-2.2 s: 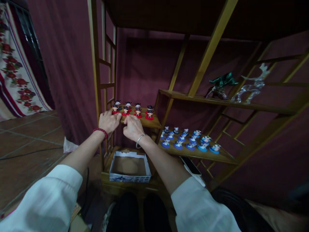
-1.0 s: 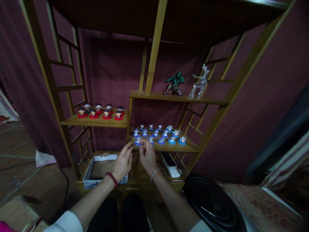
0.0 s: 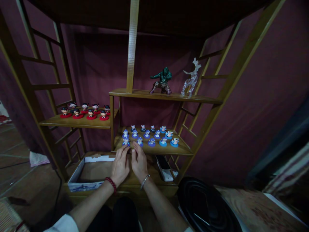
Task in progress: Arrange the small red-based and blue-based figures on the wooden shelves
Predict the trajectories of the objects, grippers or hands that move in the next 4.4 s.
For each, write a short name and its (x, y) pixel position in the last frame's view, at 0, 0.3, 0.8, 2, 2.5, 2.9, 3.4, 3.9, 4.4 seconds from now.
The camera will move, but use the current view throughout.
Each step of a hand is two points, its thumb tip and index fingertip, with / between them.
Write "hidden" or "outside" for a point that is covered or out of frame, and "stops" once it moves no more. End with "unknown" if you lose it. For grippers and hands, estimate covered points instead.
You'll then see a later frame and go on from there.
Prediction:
left hand: (127, 158)/(131, 147) (134, 159)/(139, 148) (135, 155)/(138, 142) (147, 161)/(151, 149) (151, 159)/(152, 146) (151, 161)/(153, 146) (150, 159)/(154, 148) stops
right hand: (134, 150)/(133, 142) (148, 147)/(146, 141) (151, 136)/(146, 133) (159, 150)/(156, 142) (157, 147)/(155, 139) (156, 148)/(154, 139) (154, 142)/(152, 136) (152, 143)/(149, 143) (152, 144)/(149, 142)

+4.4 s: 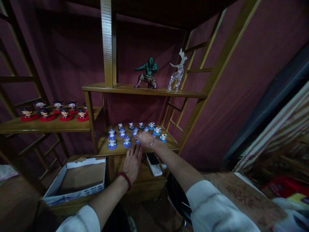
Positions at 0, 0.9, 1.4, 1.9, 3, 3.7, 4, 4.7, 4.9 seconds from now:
left hand: (137, 160)/(143, 147) (137, 163)/(142, 147) (137, 163)/(142, 148) (141, 163)/(145, 149) (142, 165)/(146, 149) (141, 166)/(146, 150) (141, 166)/(146, 150) (143, 166)/(145, 150) (143, 167)/(145, 150)
right hand: (140, 142)/(137, 140) (144, 139)/(141, 130) (160, 144)/(158, 140) (154, 144)/(155, 136) (151, 142)/(155, 135) (152, 143)/(155, 135) (163, 143)/(166, 137) (160, 139)/(166, 132) (160, 140)/(166, 132)

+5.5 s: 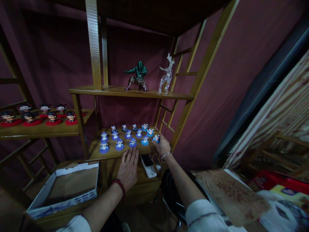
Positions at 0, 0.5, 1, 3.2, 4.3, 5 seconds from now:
right hand: (154, 141)/(159, 133) (154, 140)/(159, 134) (153, 140)/(159, 133) (149, 136)/(148, 131) (146, 130)/(142, 127) (146, 130)/(141, 124)

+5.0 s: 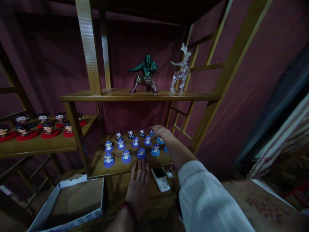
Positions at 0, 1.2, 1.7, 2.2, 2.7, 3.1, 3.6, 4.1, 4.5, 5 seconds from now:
left hand: (150, 186)/(148, 165) (149, 189)/(147, 165) (149, 188)/(147, 165) (148, 189)/(148, 165) (146, 185)/(147, 165) (148, 194)/(147, 166) stops
right hand: (155, 137)/(149, 129) (162, 142)/(158, 136) (161, 141)/(157, 136) (162, 142)/(157, 135) (168, 134)/(166, 129) (175, 144)/(173, 136) (165, 153)/(172, 141) (164, 151)/(171, 143) stops

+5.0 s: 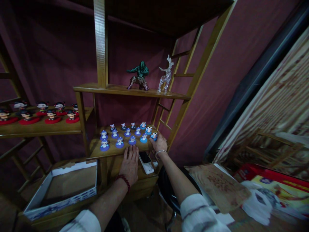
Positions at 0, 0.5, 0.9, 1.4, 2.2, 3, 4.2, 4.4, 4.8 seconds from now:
right hand: (151, 138)/(157, 134) (152, 138)/(156, 135) (152, 139)/(157, 135) (156, 140)/(159, 136) (142, 142)/(146, 137) (142, 141)/(146, 136) (139, 147)/(137, 141) stops

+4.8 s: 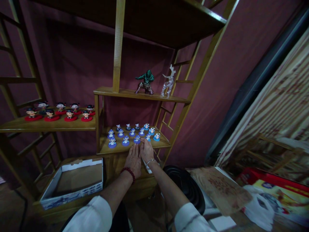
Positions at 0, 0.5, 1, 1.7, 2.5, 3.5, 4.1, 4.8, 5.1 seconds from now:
left hand: (140, 169)/(142, 148) (140, 169)/(141, 148) (139, 165)/(141, 148) (130, 174)/(135, 153) (107, 178)/(114, 156) (91, 209)/(96, 191) (78, 202)/(83, 185) (77, 197)/(82, 191) (75, 201)/(80, 194)
right hand: (144, 146)/(140, 140) (143, 146)/(140, 139) (143, 146)/(141, 140) (136, 152)/(134, 148) (117, 164)/(112, 156) (94, 200)/(87, 197) (80, 197)/(82, 183) (88, 189)/(87, 191) (85, 194)/(83, 195)

